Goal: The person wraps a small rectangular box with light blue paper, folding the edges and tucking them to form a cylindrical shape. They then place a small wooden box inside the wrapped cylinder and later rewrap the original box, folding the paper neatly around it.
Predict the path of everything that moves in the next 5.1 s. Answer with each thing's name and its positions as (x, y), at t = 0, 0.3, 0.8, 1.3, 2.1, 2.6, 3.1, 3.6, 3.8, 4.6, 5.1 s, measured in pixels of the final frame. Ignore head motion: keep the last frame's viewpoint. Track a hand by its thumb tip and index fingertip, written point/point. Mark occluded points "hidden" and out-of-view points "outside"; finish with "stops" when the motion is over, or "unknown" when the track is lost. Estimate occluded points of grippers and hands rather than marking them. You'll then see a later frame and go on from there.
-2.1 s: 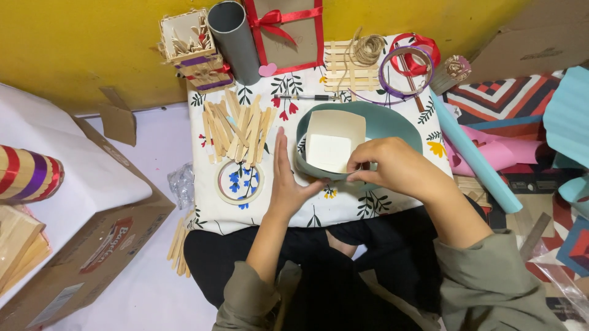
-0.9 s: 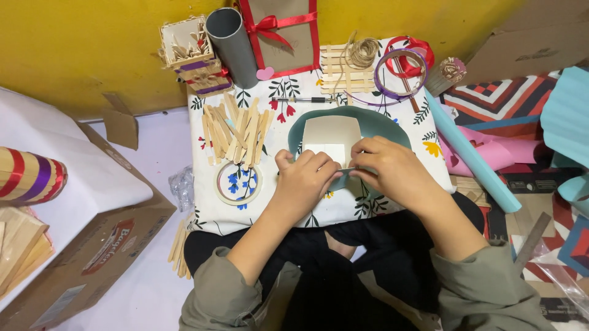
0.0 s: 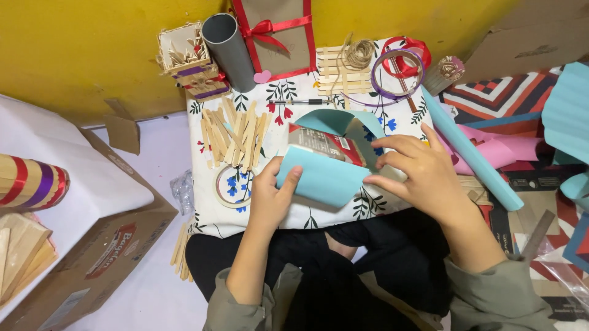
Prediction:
small red printed carton box: (327, 150) (325, 162) (319, 169) (319, 173) (317, 180) (321, 195) (352, 225) (352, 236) (350, 207) (338, 182) (339, 180)
light blue paper strip: (329, 175) (339, 175) (341, 145) (339, 146) (336, 147) (334, 144) (375, 114) (378, 116) (358, 104) (349, 130) (348, 129)
left hand: (300, 167)/(300, 168) (302, 176)/(303, 180) (299, 191)/(301, 189) (296, 199)/(302, 199) (296, 199)/(303, 199) (299, 222)/(307, 218) (324, 246)/(328, 239) (324, 255)/(326, 246) (323, 229)/(324, 216) (322, 208)/(316, 187) (329, 208)/(321, 195)
right hand: (367, 176)/(379, 167) (352, 182)/(357, 156) (358, 182)/(362, 178) (354, 183)/(362, 178) (357, 190)/(361, 181) (366, 157)/(380, 126) (426, 29)/(434, 21) (433, 27)/(441, 18) (418, 31)/(437, 4) (344, 213)/(365, 158) (340, 207)/(371, 156)

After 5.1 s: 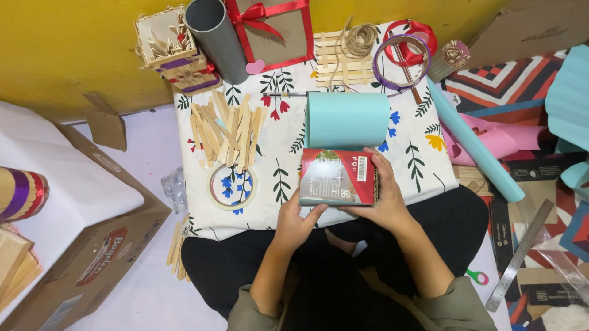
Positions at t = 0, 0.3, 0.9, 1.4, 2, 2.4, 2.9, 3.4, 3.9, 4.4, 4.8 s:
small red printed carton box: (339, 177) (340, 173) (339, 173) (339, 174) (338, 161) (338, 161) (339, 162) (338, 162) (331, 158) (331, 159) (318, 141)
light blue paper strip: (347, 122) (347, 120) (348, 122) (348, 122) (347, 109) (347, 110) (347, 110) (347, 111) (334, 109) (333, 109) (325, 92)
left hand: (329, 207)/(320, 193) (327, 204)/(316, 193) (326, 206)/(317, 194) (323, 205)/(318, 196) (323, 190)/(318, 180) (323, 189)/(317, 179) (323, 190)/(317, 181) (325, 191)/(318, 184) (325, 188)/(314, 185) (324, 190)/(315, 187) (313, 174)/(306, 167)
right hand: (340, 205)/(372, 151) (340, 205)/(377, 148) (338, 203)/(372, 150) (338, 203)/(371, 151) (339, 193)/(372, 136) (340, 194)/(372, 137) (341, 198)/(382, 138) (342, 192)/(377, 140) (356, 187)/(367, 177) (360, 187)/(363, 186) (349, 172)/(351, 169)

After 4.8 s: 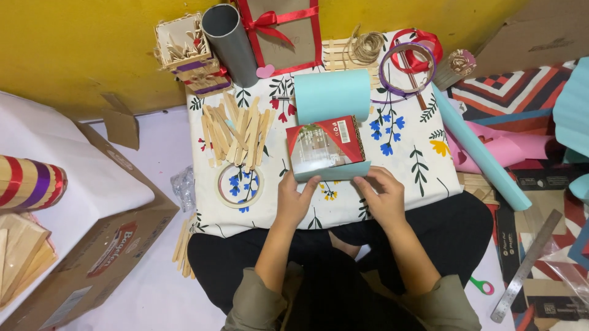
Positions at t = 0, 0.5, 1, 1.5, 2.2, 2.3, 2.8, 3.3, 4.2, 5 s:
light blue paper strip: (332, 99) (334, 103) (334, 105) (334, 106) (333, 105) (333, 106) (335, 105) (334, 105) (338, 113) (340, 110)
left hand: (318, 178)/(312, 172) (316, 180)/(310, 170) (318, 184)/(311, 171) (318, 184)/(311, 171) (318, 183)/(310, 169) (317, 184)/(310, 169) (317, 185)/(310, 168) (318, 184)/(311, 168) (303, 187)/(297, 172) (297, 190)/(291, 181)
right hand: (354, 177)/(356, 175) (351, 180)/(364, 173) (356, 182)/(365, 177) (355, 179)/(363, 179) (352, 187)/(363, 180) (359, 184)/(366, 176) (355, 184)/(362, 184) (354, 183)/(362, 184) (349, 191)/(354, 188) (353, 188)/(359, 189)

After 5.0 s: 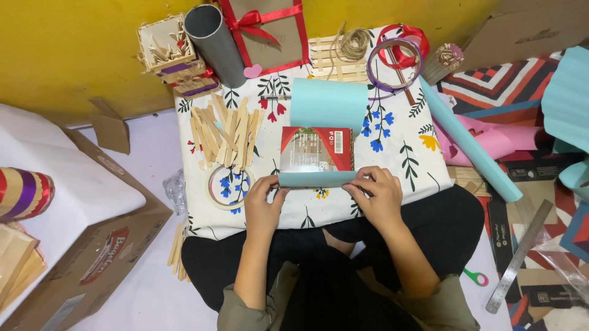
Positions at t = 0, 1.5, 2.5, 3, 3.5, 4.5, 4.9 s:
small red printed carton box: (317, 152) (324, 150) (325, 150) (325, 150) (327, 150) (321, 144) (313, 137)
light blue paper strip: (329, 107) (329, 107) (328, 105) (328, 106) (332, 106) (323, 113) (316, 156)
left hand: (288, 189)/(282, 181) (296, 193)/(292, 195) (300, 190)/(293, 191) (300, 190)/(294, 191) (303, 190)/(295, 192) (311, 188)/(300, 176) (318, 195)/(297, 171)
right hand: (344, 185)/(350, 186) (354, 186)/(359, 188) (350, 188)/(359, 189) (349, 190)/(358, 191) (348, 189)/(359, 194) (347, 187)/(358, 182) (347, 186)/(358, 181)

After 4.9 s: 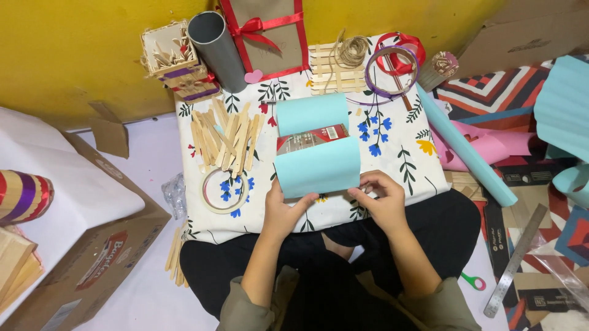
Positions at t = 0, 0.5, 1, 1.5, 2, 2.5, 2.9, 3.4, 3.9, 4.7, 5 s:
small red printed carton box: (314, 142) (324, 156) (333, 169) (330, 176) (330, 181) (328, 187) (316, 182) hidden hidden hidden (340, 159)
light blue paper strip: (317, 161) (315, 156) (323, 131) (328, 135) (323, 138) (331, 133) (355, 156) (337, 203) (329, 184) (313, 181) (308, 181)
left hand: (318, 198)/(298, 175) (318, 199)/(307, 182) (322, 207)/(315, 193) (325, 213)/(315, 199) (324, 204)/(315, 216) (321, 211)/(310, 219) (321, 204)/(313, 217) (312, 192)/(311, 199) (285, 179)/(309, 191) (306, 188)/(301, 185) (302, 196)/(296, 182)
right hand: (347, 190)/(358, 185) (352, 186)/(364, 178) (351, 193)/(355, 183) (339, 197)/(347, 196) (337, 203)/(348, 160) (359, 121)/(355, 120) (407, 110)/(389, 110) (374, 223)/(361, 210) (353, 210)/(350, 209) (363, 198)/(360, 176) (340, 202)/(348, 176)

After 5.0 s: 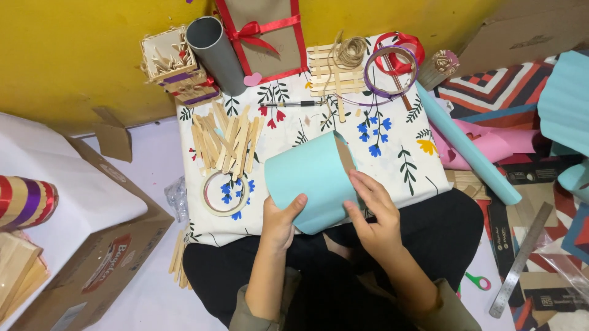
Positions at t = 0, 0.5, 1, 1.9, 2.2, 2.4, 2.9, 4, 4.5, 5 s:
small red printed carton box: (342, 159) (323, 188) (321, 194) (327, 170) (337, 162) (340, 149) hidden hidden hidden hidden
light blue paper strip: (310, 182) (279, 189) (280, 193) (295, 192) (309, 185) (314, 177) (314, 164) (314, 164) (319, 166) (322, 159)
left hand: (305, 196)/(299, 182) (274, 206)/(290, 186) (277, 210)/(294, 189) (281, 198)/(292, 186) (281, 185)/(296, 179) (281, 175)/(297, 172) (267, 162)/(289, 155) (300, 210)/(305, 200) (310, 196)/(304, 202) (317, 187)/(310, 195)
right hand: (343, 202)/(350, 176) (341, 217)/(368, 183) (346, 214)/(362, 196) (343, 204)/(353, 189) (352, 196)/(359, 190) (357, 181)/(364, 179) (346, 156)/(349, 153) (352, 168)/(355, 163) (370, 171)/(358, 162) (355, 157)/(357, 148)

